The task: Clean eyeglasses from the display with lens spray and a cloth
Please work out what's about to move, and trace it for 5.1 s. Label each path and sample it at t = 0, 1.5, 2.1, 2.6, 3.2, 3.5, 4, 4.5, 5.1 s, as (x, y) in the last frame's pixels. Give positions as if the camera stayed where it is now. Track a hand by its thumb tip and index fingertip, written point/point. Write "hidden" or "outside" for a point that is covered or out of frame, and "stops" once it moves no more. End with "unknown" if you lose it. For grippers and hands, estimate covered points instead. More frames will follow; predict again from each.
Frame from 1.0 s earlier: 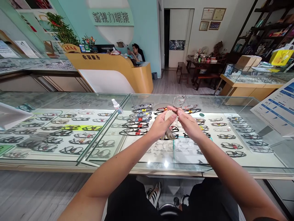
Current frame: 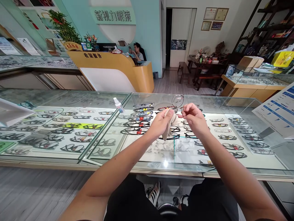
beige cleaning cloth: (169, 122) (169, 122) (169, 121) (169, 123) (170, 123) (172, 123) (172, 121) (171, 125) (166, 115)
left hand: (175, 109)/(175, 117) (181, 115)/(174, 117) (181, 116)/(174, 118) (181, 117)/(174, 120) (180, 114)/(172, 121) (179, 114)/(174, 122) (182, 119)/(177, 119) (178, 111)/(176, 120) (165, 103)/(166, 108)
right hand: (184, 118)/(187, 112) (178, 112)/(179, 114) (179, 113)/(180, 116) (179, 113)/(181, 117) (179, 113)/(179, 116) (181, 112)/(182, 115) (180, 111)/(180, 113) (180, 112)/(179, 113) (178, 113)/(178, 116)

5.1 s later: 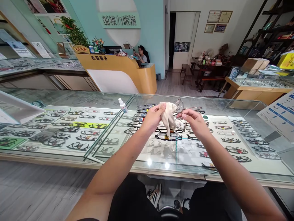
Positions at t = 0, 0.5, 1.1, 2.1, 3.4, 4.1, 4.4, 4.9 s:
thin round-framed eyeglasses: (180, 115) (177, 117) (176, 117) (177, 118) (176, 116) (174, 117) (174, 119) (176, 118)
left hand: (168, 104)/(169, 109) (171, 106)/(172, 114) (175, 115)/(176, 111) (178, 116)/(175, 112) (174, 108)/(174, 111) (177, 110)/(174, 114) (172, 106)/(173, 115) (179, 115)/(177, 113)
right hand: (181, 114)/(181, 117) (177, 118)/(178, 120) (179, 116)/(180, 121) (178, 117)/(176, 121) (178, 117)/(176, 121) (175, 120)/(171, 120) (174, 121)/(170, 121) (179, 116)/(177, 121)

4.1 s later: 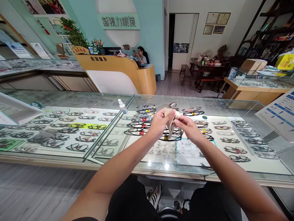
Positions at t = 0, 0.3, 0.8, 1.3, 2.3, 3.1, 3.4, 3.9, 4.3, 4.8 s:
thin round-framed eyeglasses: (174, 118) (173, 120) (175, 118) (173, 120) (181, 112) (180, 114) (180, 114) (181, 115) (181, 115) (178, 116)
left hand: (176, 111)/(173, 114) (171, 107)/(172, 115) (178, 115)/(176, 113) (172, 108)/(170, 118) (170, 107)/(176, 113) (172, 108)/(178, 113) (173, 109)/(178, 114) (173, 109)/(178, 115) (171, 107)/(177, 113) (169, 106)/(176, 111)
right hand: (174, 121)/(170, 121) (173, 122)/(169, 121) (178, 117)/(176, 121) (174, 123)/(170, 125) (184, 112)/(183, 116) (182, 113)/(181, 117) (183, 113)/(182, 117) (184, 114)/(182, 119) (183, 114)/(181, 118) (181, 116)/(180, 121)

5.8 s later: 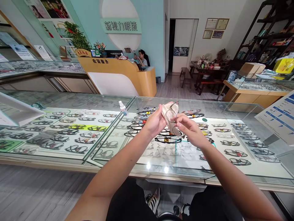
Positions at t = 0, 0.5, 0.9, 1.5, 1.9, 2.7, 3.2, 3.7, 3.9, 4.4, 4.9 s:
thin round-framed eyeglasses: (174, 121) (174, 121) (172, 121) (181, 117) (175, 122) (178, 119) (177, 120) (183, 116) (180, 119) (170, 113) (172, 101)
beige cleaning cloth: (170, 117) (173, 120) (175, 120) (177, 120) (175, 126) (177, 123) (178, 125) (183, 126) (183, 130) (192, 116) (216, 95)
left hand: (161, 103)/(174, 103) (169, 108)/(173, 103) (170, 109)/(176, 109) (176, 114)/(178, 113) (180, 123)/(175, 117) (179, 117)/(178, 117) (180, 118)/(177, 119) (174, 116)/(172, 105) (179, 123)/(178, 102) (177, 120)/(168, 104) (170, 103)/(156, 86)
right hand: (177, 124)/(176, 128) (177, 124)/(176, 128) (175, 126)/(175, 129) (184, 118)/(182, 123) (179, 123)/(178, 127) (183, 119)/(181, 123) (180, 122)/(178, 124) (185, 116)/(183, 119) (182, 120)/(182, 124) (198, 111)/(192, 112) (229, 87)/(220, 85)

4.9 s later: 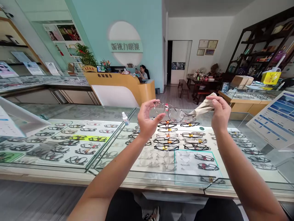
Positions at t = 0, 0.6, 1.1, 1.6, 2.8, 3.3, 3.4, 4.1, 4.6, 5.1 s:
thin round-framed eyeglasses: (168, 112) (179, 90) (181, 90) (183, 88) (182, 89) (182, 88) (181, 88) (178, 88) (180, 90) (182, 92)
beige cleaning cloth: (205, 106) (205, 103) (204, 102) (208, 99) (204, 104) (204, 103) (203, 103) (203, 103) (201, 106) (198, 108)
left hand: (166, 114)/(156, 100) (177, 95)/(159, 84) (178, 96)/(164, 86) (176, 93)/(167, 83) (178, 95)/(165, 86) (176, 95)/(164, 83) (175, 95)/(164, 82) (174, 94)/(160, 83) (178, 98)/(160, 86) (180, 101)/(162, 87)
right hand: (213, 100)/(207, 99) (187, 100)/(196, 94) (191, 98)/(197, 94) (192, 96)/(200, 93) (195, 94)/(197, 95) (203, 91)/(201, 87) (203, 91)/(200, 87) (203, 90)/(199, 88) (201, 89)/(197, 89) (197, 90)/(191, 95)

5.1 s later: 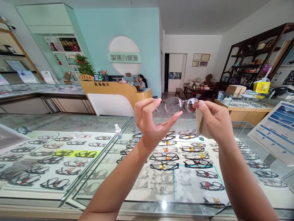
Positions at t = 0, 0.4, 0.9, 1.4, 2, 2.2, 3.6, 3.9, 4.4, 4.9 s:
thin round-framed eyeglasses: (183, 105) (183, 105) (180, 103) (180, 104) (180, 103) (179, 103) (180, 103) (181, 107) (183, 115) (183, 120)
beige cleaning cloth: (202, 123) (202, 122) (209, 115) (209, 120) (205, 125) (204, 126) (203, 127) (203, 119) (199, 128) (197, 132)
left hand: (182, 115)/(161, 101) (180, 115)/(160, 100) (175, 110)/(160, 96) (175, 111)/(160, 97) (176, 111)/(162, 96) (175, 110)/(163, 97) (176, 109)/(165, 96) (175, 112)/(168, 94) (181, 120)/(178, 97) (180, 123)/(179, 101)
right hand: (200, 103)/(193, 107) (201, 103)/(196, 102) (201, 104)/(200, 105) (201, 105)/(201, 104) (201, 103)/(197, 109) (200, 104)/(195, 111) (199, 105)/(192, 109) (196, 107)/(194, 109) (186, 116)/(185, 118) (185, 119)/(186, 121)

